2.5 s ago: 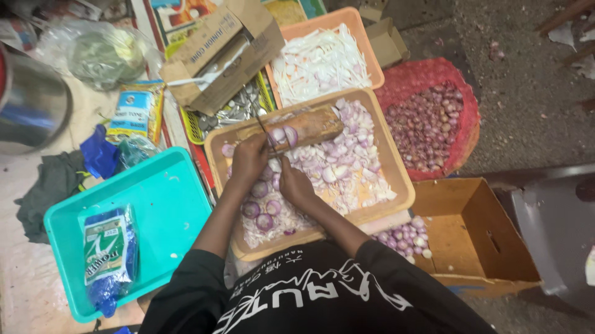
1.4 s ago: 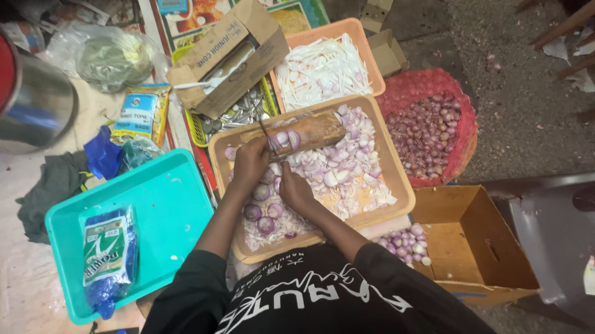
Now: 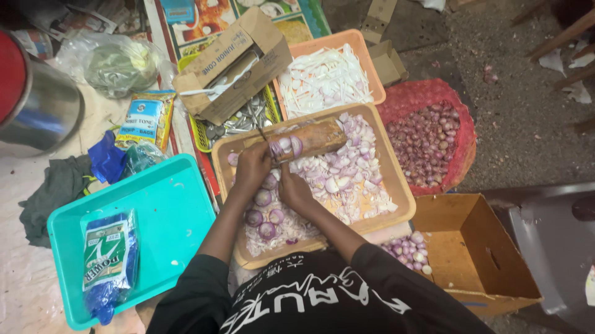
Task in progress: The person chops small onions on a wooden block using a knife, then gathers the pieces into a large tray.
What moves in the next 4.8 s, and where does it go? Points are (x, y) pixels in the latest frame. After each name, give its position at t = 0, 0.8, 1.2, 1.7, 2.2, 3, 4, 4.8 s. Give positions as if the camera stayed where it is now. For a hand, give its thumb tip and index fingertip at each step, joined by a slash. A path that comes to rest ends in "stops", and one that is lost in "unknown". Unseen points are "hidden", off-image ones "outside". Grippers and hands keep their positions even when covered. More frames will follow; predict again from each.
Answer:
right hand: (281, 182)/(284, 161) (281, 185)/(284, 166) (280, 180)/(283, 160) (279, 178)/(281, 161) (278, 178)/(281, 166) (280, 179)/(282, 168) (277, 184)/(280, 173) (279, 178)/(286, 171)

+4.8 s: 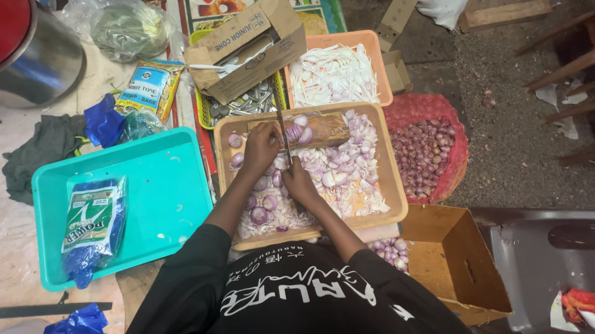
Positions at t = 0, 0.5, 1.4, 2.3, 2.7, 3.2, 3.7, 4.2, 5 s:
long knife with red-marked blade: (284, 139) (282, 135) (280, 135) (277, 134) (282, 131) (348, 141) (354, 149) (318, 152) (311, 168)
peeled red onion half: (306, 135) (306, 135) (306, 135) (306, 135) (306, 135) (308, 136) (308, 140) (243, 133) (246, 152)
left hand: (276, 140)/(275, 135) (273, 137)/(270, 133) (275, 140)/(270, 137) (271, 138)/(265, 134) (271, 140)/(268, 137) (310, 145)/(310, 122) (308, 138)/(307, 137) (246, 137)/(239, 118) (249, 135)/(249, 136)
right hand: (282, 171)/(290, 165) (283, 168)/(289, 162) (281, 167)/(286, 163) (283, 171)/(288, 165) (283, 169)/(288, 165) (331, 173)/(336, 171) (341, 181)/(345, 177) (316, 181)/(320, 182) (329, 194)/(330, 185)

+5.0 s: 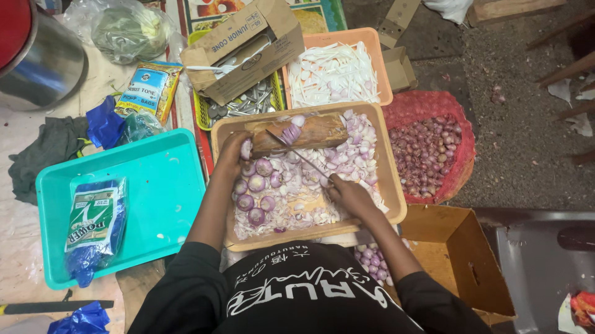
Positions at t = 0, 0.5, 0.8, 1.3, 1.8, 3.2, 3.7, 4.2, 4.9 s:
long knife with red-marked blade: (311, 164) (344, 166) (344, 169) (308, 138) (302, 140) (339, 144) (298, 143) (293, 147) (293, 146)
peeled red onion half: (245, 149) (244, 153) (244, 155) (244, 155) (250, 155) (284, 124) (289, 130) stops
left hand: (249, 133)/(249, 134) (247, 136)/(247, 139) (245, 138)/(247, 139) (246, 142)/(245, 141) (251, 140)/(253, 141) (284, 128)/(285, 119) (289, 132)/(291, 129) (287, 130)/(286, 130) (287, 134)/(287, 134)
right hand: (329, 190)/(331, 182) (367, 186)/(368, 177) (348, 184)/(350, 174) (310, 163)/(314, 164) (306, 165)/(312, 164) (333, 167)/(338, 170) (297, 167)/(303, 164) stops

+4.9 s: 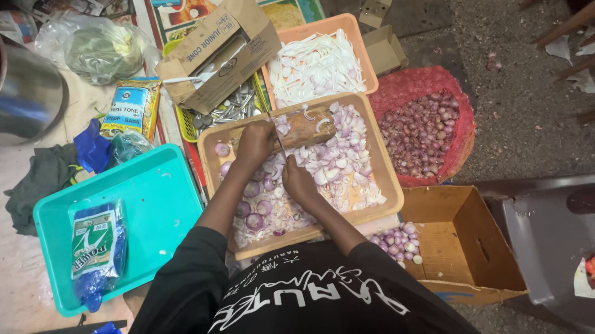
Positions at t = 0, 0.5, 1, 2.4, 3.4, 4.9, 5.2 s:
long knife with red-marked blade: (282, 147) (280, 145) (278, 143) (275, 139) stops
right hand: (285, 167)/(290, 161) (283, 167)/(288, 163) (282, 161)/(288, 149) (279, 158)/(286, 148) (276, 159)/(284, 153) (276, 153)/(281, 150) (279, 163)/(284, 160)

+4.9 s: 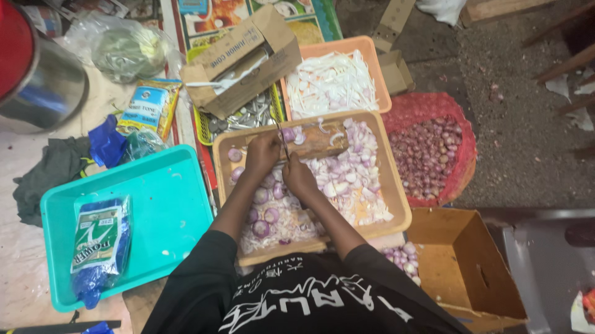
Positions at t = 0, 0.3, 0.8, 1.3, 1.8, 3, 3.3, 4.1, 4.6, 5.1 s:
long knife with red-marked blade: (285, 148) (286, 150) (287, 151) (287, 153) (291, 154) (280, 161) (282, 163) (298, 165) (322, 171) (328, 161)
peeled red onion half: (281, 138) (280, 145) (281, 147) (279, 146) (281, 147) (271, 148) (272, 148) (269, 146) (288, 146) (319, 150)
left hand: (277, 143)/(278, 140) (278, 147)/(276, 142) (278, 153)/(277, 148) (277, 149)/(275, 148) (281, 152)/(276, 146) (267, 143)/(259, 135) (271, 150)/(260, 140) (265, 151)/(262, 140) (290, 160)/(287, 141) (322, 159)/(307, 136)
right hand: (287, 164)/(292, 161) (288, 174)/(294, 171) (292, 176)/(297, 174) (292, 179)/(297, 176) (293, 181)/(299, 179) (287, 186)/(293, 183) (286, 185)/(291, 183) (300, 196)/(298, 197) (338, 193)/(335, 198) (346, 204)/(344, 213)

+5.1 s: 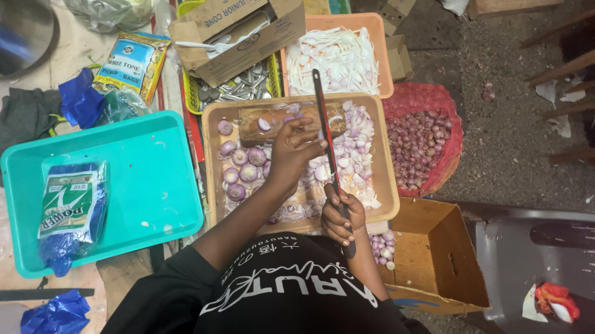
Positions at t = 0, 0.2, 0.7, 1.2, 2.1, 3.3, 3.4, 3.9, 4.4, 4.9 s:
long knife with red-marked blade: (329, 148) (339, 149) (402, 177) (450, 147) (430, 144) (431, 145) (435, 147) (377, 138) (482, 143) (480, 173)
peeled red onion half: (321, 135) (326, 138) (338, 137) (383, 175) (380, 181) (383, 179) (385, 181) (382, 182) (376, 179) (383, 174)
left hand: (323, 145)/(310, 120) (321, 148)/(312, 119) (333, 144)/(328, 116) (377, 182)/(378, 151) (374, 183)/(375, 154) (376, 183)/(377, 151) (378, 186)/(380, 151) (371, 184)/(376, 152) (368, 179)/(371, 141) (377, 176)/(378, 144)
right hand: (342, 194)/(340, 202) (351, 197)/(348, 204) (398, 215)/(393, 220) (386, 187)/(391, 178) (385, 188)/(384, 187) (380, 194)/(390, 183) (385, 193)/(392, 184) (385, 200)/(391, 186) (397, 184)/(395, 180) (425, 195)/(420, 194)

